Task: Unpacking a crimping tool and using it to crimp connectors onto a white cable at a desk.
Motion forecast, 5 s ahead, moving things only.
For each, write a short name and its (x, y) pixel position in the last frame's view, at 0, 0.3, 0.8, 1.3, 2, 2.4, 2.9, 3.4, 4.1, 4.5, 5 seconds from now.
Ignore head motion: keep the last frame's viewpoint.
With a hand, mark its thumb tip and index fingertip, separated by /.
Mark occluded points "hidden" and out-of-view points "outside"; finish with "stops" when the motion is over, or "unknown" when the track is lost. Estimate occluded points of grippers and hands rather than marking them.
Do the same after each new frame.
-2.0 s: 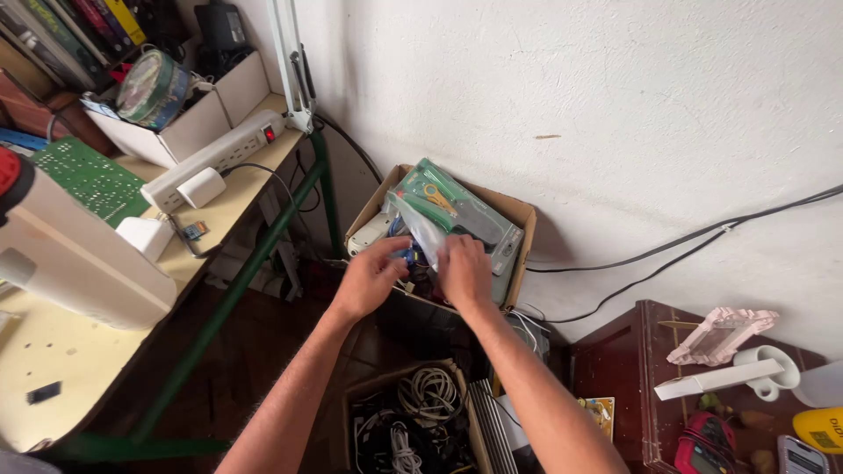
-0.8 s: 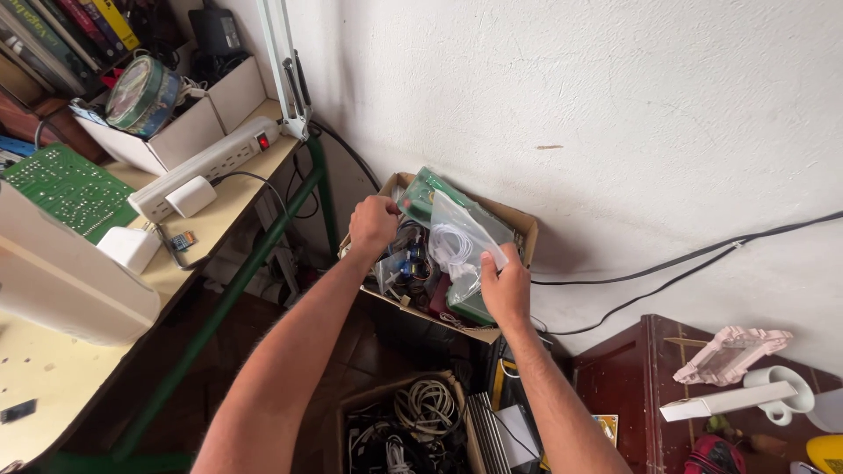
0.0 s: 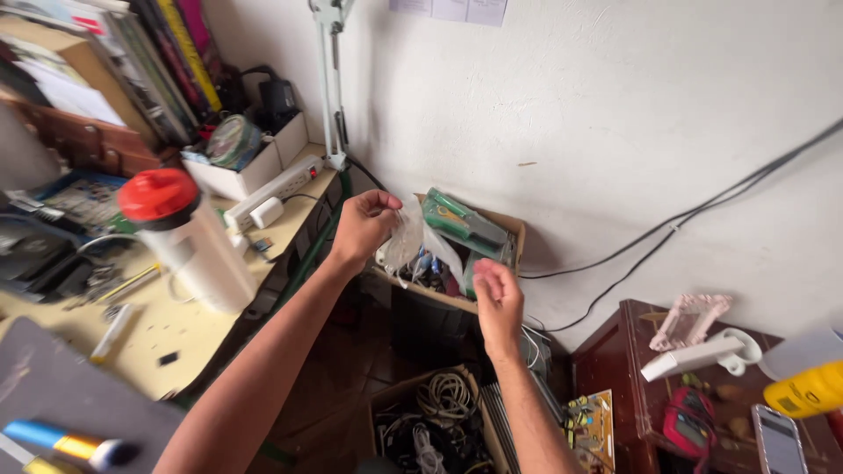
small zip bag of clear connectors: (402, 237) (376, 360) outside outside outside outside outside hidden hidden outside outside
left hand: (391, 220)/(401, 209) (355, 325)/(363, 311) outside outside outside outside unknown
right hand: (476, 278)/(482, 260) (414, 356)/(413, 322) outside outside outside outside outside unknown

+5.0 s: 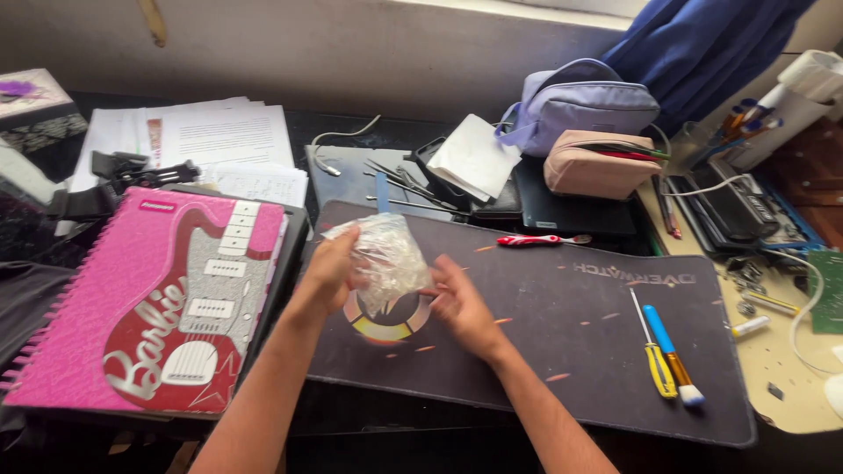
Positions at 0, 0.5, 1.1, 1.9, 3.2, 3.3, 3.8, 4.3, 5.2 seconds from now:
small zip bag of clear connectors: (385, 261) (528, 276) (561, 282) stops
gray Overwatch desk mat: (520, 323) (520, 323) (520, 323) (520, 323) (594, 356) (594, 353) (590, 357) (553, 348) (531, 335)
blue nail file: (382, 194) (382, 194) (378, 201) (365, 173) stops
folded white paper slip: hidden hidden hidden hidden (419, 276) (420, 272) (395, 262) (323, 265) (299, 186)
left hand: (357, 228)/(354, 234) (438, 275)/(437, 263) (391, 248)/(383, 238) (337, 297)/(307, 280) (450, 363)/(453, 325) (457, 354)/(456, 315) (432, 324)/(424, 290) (363, 293)/(333, 284) (309, 219)/(308, 194)
right hand: (433, 303)/(442, 257) (553, 287)/(567, 264) (459, 321)/(462, 292) (393, 342)/(411, 286) (520, 283)/(520, 300) (523, 280)/(528, 304) (477, 286)/(477, 291) (416, 331)/(408, 320) (389, 344)/(383, 320)

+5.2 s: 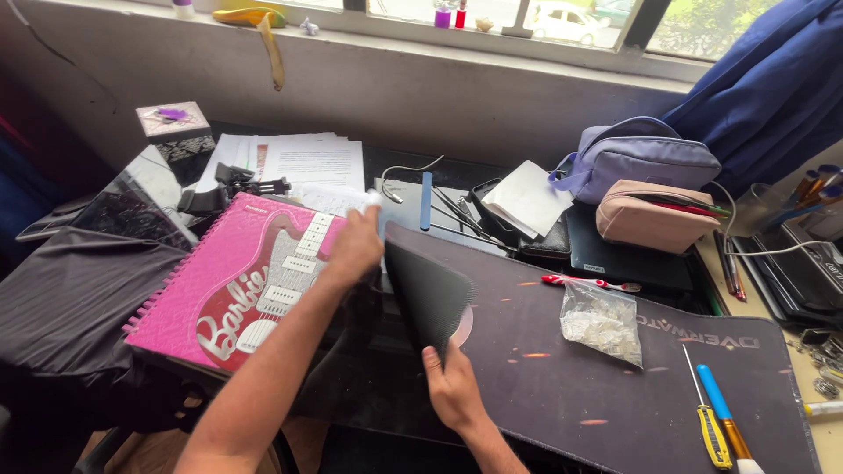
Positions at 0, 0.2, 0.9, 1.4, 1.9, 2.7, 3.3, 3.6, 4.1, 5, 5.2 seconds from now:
gray Overwatch desk mat: (566, 362) (582, 352) stops
folded white paper slip: (370, 204) (375, 182) (396, 217) (395, 218) (395, 218) (395, 218) hidden hidden hidden hidden hidden
left hand: (374, 233)/(376, 212) (367, 211)/(378, 186) (381, 215)/(385, 201) (407, 249)/(409, 229) (464, 278)/(466, 257) (454, 271)/(439, 253) (546, 363)/(551, 369) (642, 453)/(636, 453) outside outside outside
right hand: (429, 347)/(426, 328) (407, 371)/(407, 329) (389, 318)/(393, 283) (485, 323)/(523, 295) (439, 359)/(404, 351) (568, 378)/(561, 368) (586, 399)/(588, 394) (631, 409)/(634, 427) (638, 448)/(649, 473) outside outside

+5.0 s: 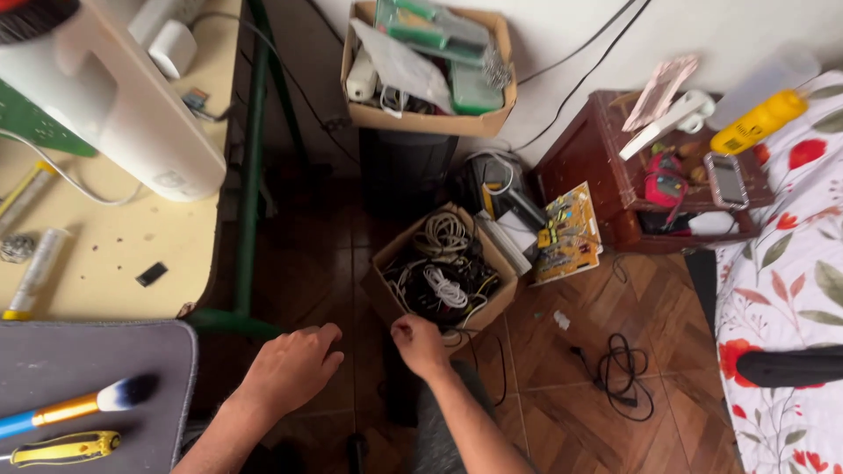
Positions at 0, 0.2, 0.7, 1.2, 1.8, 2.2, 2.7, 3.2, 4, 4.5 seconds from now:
bundled white cable: (444, 286) (444, 286) (444, 286) (443, 288) (475, 287) (489, 303) (440, 365) (427, 399) (336, 427) outside
left hand: (335, 355)/(330, 343) (337, 364)/(327, 353) (337, 373)/(325, 368) (342, 375)/(328, 368) (347, 368)/(335, 363) (353, 369)/(343, 367) (413, 385)/(423, 341) (415, 446)/(439, 429) outside outside
right hand: (396, 330)/(391, 331) (417, 325)/(411, 325) (445, 297)/(460, 277) (448, 293)/(453, 292) (499, 290)/(473, 291) (511, 312)/(485, 308) (495, 378)/(442, 404) (472, 463)/(470, 408) outside/(363, 443) outside

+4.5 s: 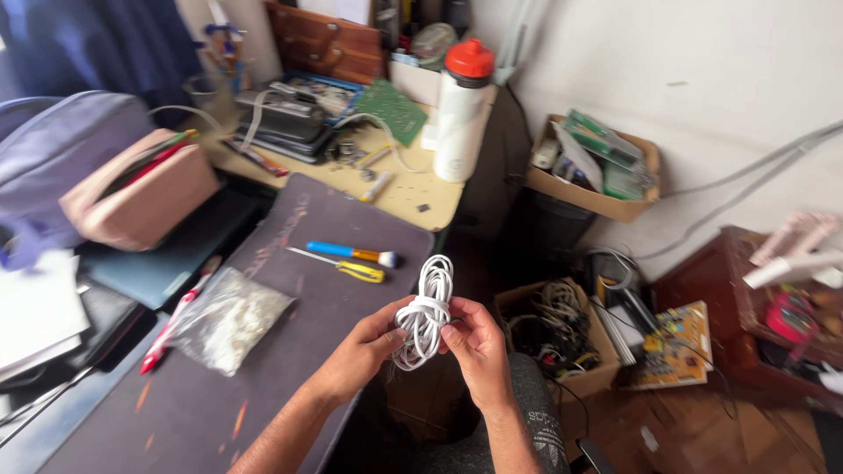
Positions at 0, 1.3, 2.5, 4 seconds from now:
bundled white cable: (424, 312) (136, 429) (97, 410) (69, 412)
left hand: (404, 331)/(423, 298) outside (57, 469)/(66, 461) (78, 455)/(95, 435)
right hand: (442, 327)/(445, 302) (138, 456)/(130, 378) (93, 426)/(82, 379) (95, 422)/(89, 384)

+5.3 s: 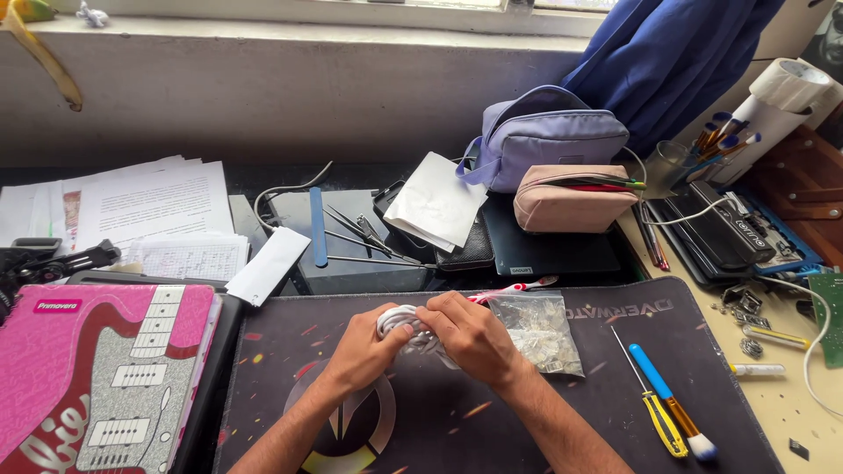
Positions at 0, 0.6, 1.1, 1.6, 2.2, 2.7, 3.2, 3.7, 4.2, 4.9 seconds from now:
bundled white cable: (412, 329) (413, 320) (408, 291) (424, 276) (425, 229) (421, 213) (418, 219) (396, 246) (361, 206) (418, 220)
left hand: (408, 326)/(402, 337) (394, 314)/(407, 320) (386, 286)/(400, 288) (406, 268)/(409, 272) (397, 226)/(403, 227) (400, 233)/(402, 219) (402, 232)/(380, 220) (371, 256)/(365, 240) (329, 214)/(327, 201) (398, 236)/(385, 225)
right hand: (430, 316)/(421, 310) (474, 287)/(464, 295) (456, 295)/(435, 292) (506, 264)/(496, 289) (433, 249)/(451, 175) (430, 245)/(436, 214) (478, 224)/(486, 243) (486, 209)/(481, 240) (428, 274)/(423, 290) (425, 276)/(415, 250)

